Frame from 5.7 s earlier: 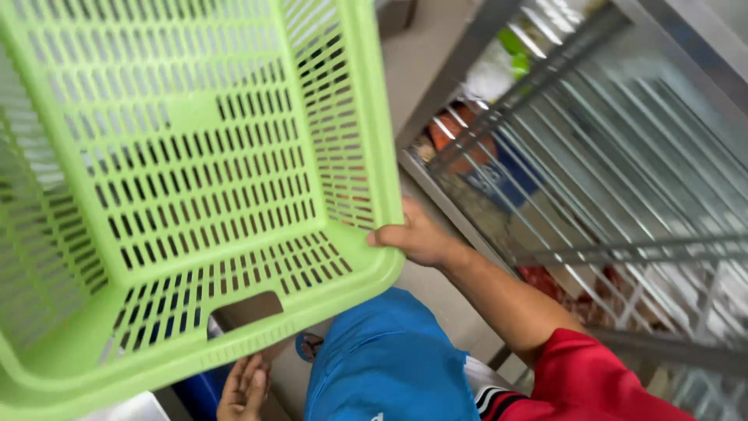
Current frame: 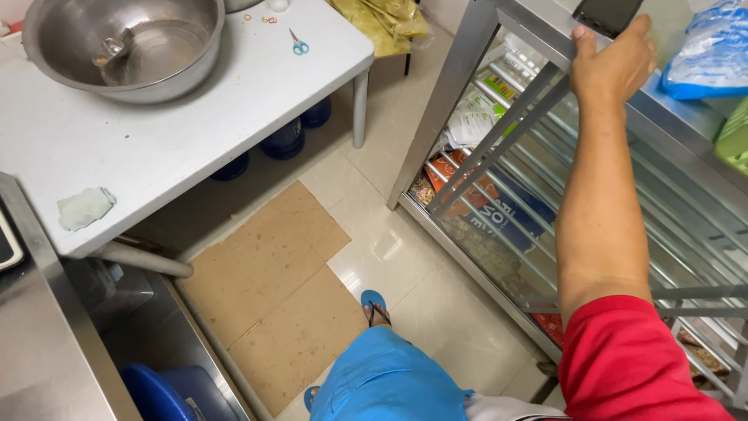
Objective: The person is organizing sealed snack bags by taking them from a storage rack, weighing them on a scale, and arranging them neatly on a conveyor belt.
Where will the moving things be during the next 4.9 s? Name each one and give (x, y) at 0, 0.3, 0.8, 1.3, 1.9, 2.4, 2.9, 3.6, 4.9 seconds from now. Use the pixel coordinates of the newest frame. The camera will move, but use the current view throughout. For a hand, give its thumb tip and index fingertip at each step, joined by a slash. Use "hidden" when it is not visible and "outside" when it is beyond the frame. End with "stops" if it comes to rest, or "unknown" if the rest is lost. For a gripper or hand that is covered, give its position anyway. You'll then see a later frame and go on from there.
small pale wiping cloth: (85, 208) (85, 208) (85, 208) (85, 208) (85, 208) (53, 206) outside outside outside
digital weighing scale: (7, 243) (7, 243) (7, 243) (7, 243) (7, 243) (7, 243) (7, 243) (7, 243) outside
right hand: (582, 28)/(639, 18) (463, 144)/(476, 120) (303, 375)/(289, 356) (156, 345)/(132, 334) (11, 216)/outside (76, 211)/(56, 212) outside outside outside

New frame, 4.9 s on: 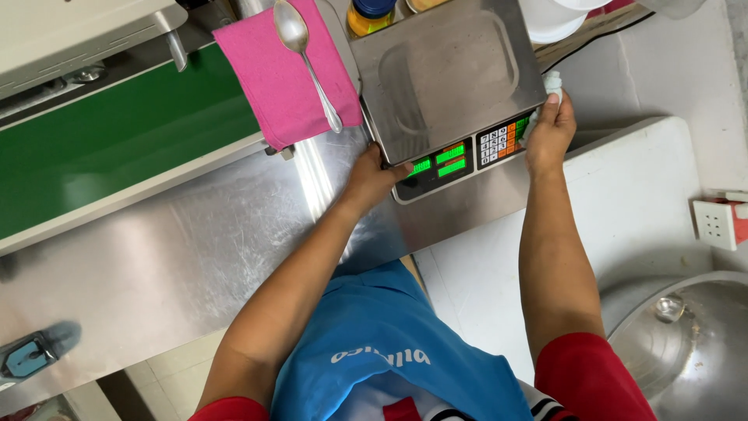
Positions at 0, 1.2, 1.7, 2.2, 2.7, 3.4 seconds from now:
small pale wiping cloth: (549, 91) (470, 195) (481, 193) (491, 191) (501, 189) (501, 189)
digital weighing scale: (450, 94) (476, 109) stops
blue-grey hand impulse sealer: (23, 359) (23, 359) (23, 359) (23, 359) (23, 359) outside
left hand: (420, 160)/(399, 147) (240, 346)/(244, 338) (86, 370)/(96, 358) outside outside outside
right hand: (554, 96)/(551, 83) (466, 196)/(480, 186) (266, 259)/(265, 229) (23, 381)/(9, 358) outside outside

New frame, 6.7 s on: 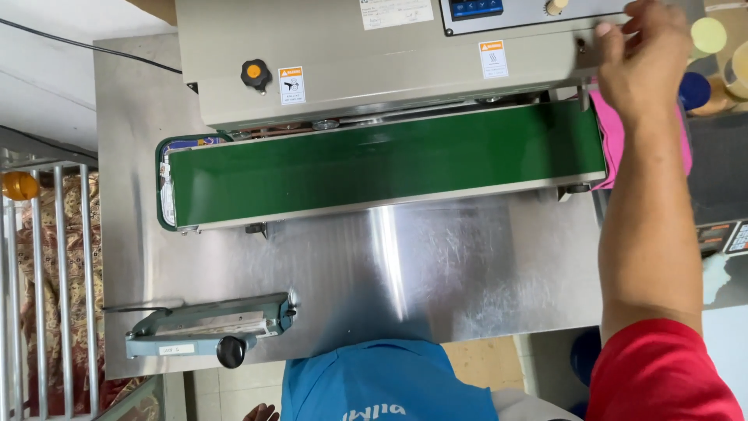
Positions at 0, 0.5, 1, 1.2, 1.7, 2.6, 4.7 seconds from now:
blue-grey hand impulse sealer: (210, 327) (210, 327) (207, 340) (228, 331) (165, 306) (93, 80) (109, 104)
right hand: (609, 22)/(621, 14) (373, 232)/(372, 219) (233, 363)/(224, 310) (229, 352)/(220, 299) (137, 342)/(162, 301) (86, 112)/(107, 90) unknown

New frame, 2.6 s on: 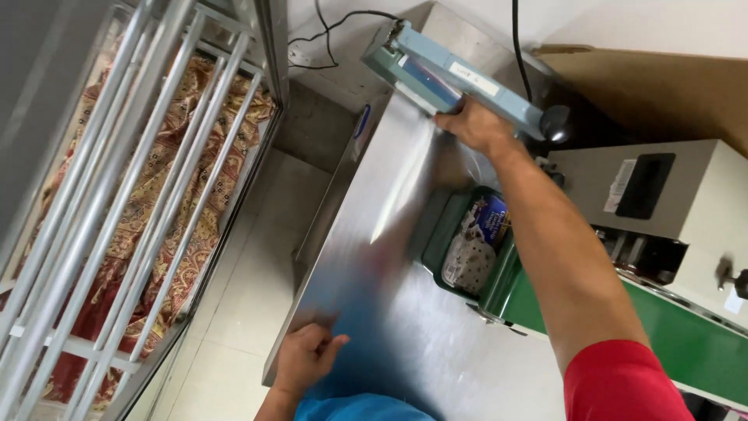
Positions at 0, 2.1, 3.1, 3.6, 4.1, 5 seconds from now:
blue-grey hand impulse sealer: (450, 84) (520, 161) stops
large brown cardboard sheet: (660, 94) hidden (487, 318) (292, 241) (256, 228) (240, 194)
left hand: (345, 338)/(324, 351) outside outside (138, 374)/(146, 368) (182, 372)/(139, 368) (186, 355)/(155, 351)

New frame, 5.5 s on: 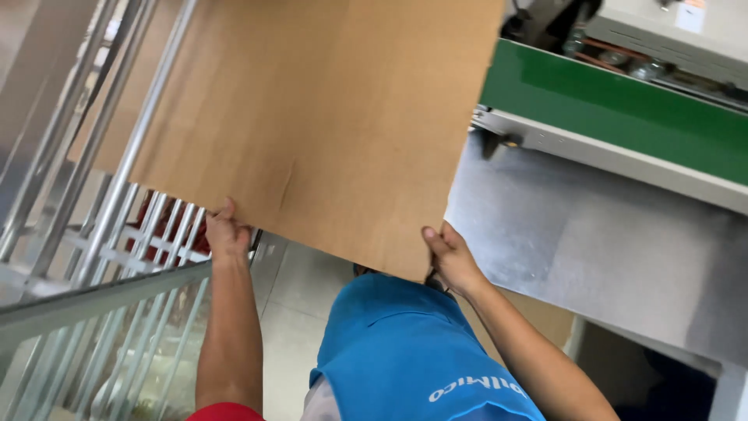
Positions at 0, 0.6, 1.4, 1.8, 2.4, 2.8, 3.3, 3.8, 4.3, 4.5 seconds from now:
large brown cardboard sheet: (292, 117) (276, 119) (274, 103) (321, 112) stops
left hand: (230, 192)/(220, 191) (235, 198)/(221, 202) (235, 198)/(252, 186) (286, 249)/(305, 245) (494, 332)/(459, 320) (488, 320)/(466, 308) (462, 316)/(448, 311) (500, 336)/(492, 349) (538, 348)/(523, 349) (537, 346)/(525, 341)
right hand: (425, 227)/(419, 218) (402, 223)/(400, 225) (431, 233)/(424, 235) (494, 317)/(490, 313) (574, 381)/(568, 382) (598, 384)/(582, 379) (688, 404)/(689, 395) outside outside outside

